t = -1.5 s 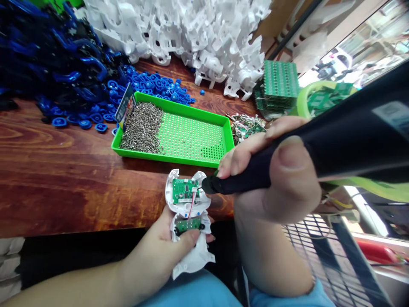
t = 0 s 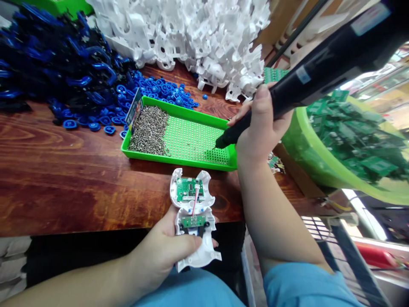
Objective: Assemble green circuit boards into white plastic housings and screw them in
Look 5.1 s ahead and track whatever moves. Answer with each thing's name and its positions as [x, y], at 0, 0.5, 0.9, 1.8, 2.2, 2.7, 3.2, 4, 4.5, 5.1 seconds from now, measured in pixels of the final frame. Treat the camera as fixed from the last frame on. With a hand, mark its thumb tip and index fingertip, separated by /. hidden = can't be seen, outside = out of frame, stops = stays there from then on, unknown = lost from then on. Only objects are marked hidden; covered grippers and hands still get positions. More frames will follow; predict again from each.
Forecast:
black electric screwdriver: [310, 77] hidden hidden [337, 131] [308, 75] [311, 79] hidden hidden [320, 119] [314, 76]

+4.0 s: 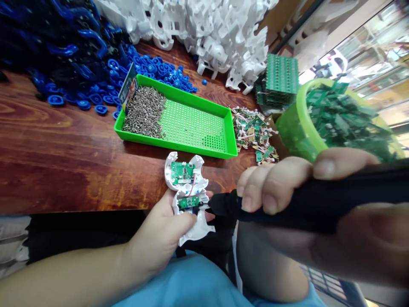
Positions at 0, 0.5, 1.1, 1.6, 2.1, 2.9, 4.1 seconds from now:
black electric screwdriver: hidden [328, 89] [322, 52] [326, 54] hidden hidden [321, 49]

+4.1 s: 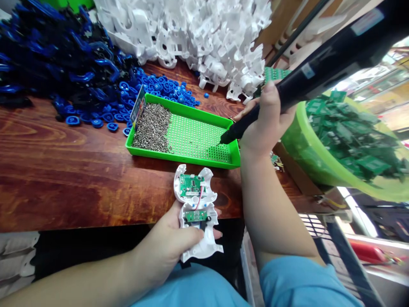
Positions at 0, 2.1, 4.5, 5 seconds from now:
black electric screwdriver: [316, 73] [355, 187] [351, 263] outside
left hand: [210, 232]/[208, 204] [209, 238]/[209, 203] [218, 226]/[206, 189] [206, 246]/[204, 198]

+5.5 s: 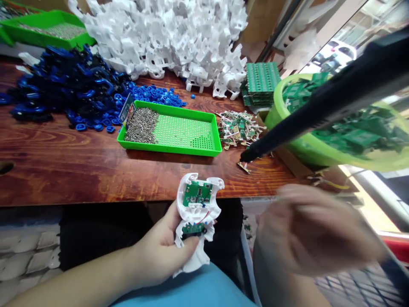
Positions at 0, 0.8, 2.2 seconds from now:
white plastic housing with two wired circuit boards: [196, 220] [216, 233] [215, 225]
left hand: [203, 234]/[202, 200] [214, 251]/[215, 208] [217, 252]/[219, 207]
right hand: [243, 206]/[234, 193] [238, 237]/[226, 231] [242, 239]/[233, 209]

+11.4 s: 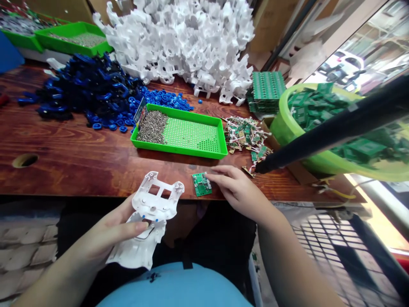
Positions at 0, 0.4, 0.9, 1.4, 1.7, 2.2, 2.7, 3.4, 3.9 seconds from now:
white plastic housing: [148, 222] [156, 226] [172, 228] [169, 230] [168, 230] [165, 227] [167, 238] [168, 219] [150, 208]
green circuit board: [202, 184] [208, 176] [177, 203] [173, 207] [174, 207] [169, 212] [170, 216] [173, 192] [152, 182]
left hand: [150, 221]/[155, 189] [153, 220]/[165, 196] [175, 228]/[173, 192] [173, 225]/[174, 198] [171, 222]/[172, 197] [171, 226]/[172, 205] [169, 221]/[168, 203] [172, 200]/[175, 191] [156, 197]/[159, 183]
right hand: [222, 183]/[205, 177] [216, 184]/[214, 184] [186, 218]/[183, 214] [185, 222]/[178, 216] [184, 221]/[178, 218] [175, 225]/[172, 224] [183, 223]/[184, 201] [209, 191]/[211, 180] [131, 140]/[130, 141]

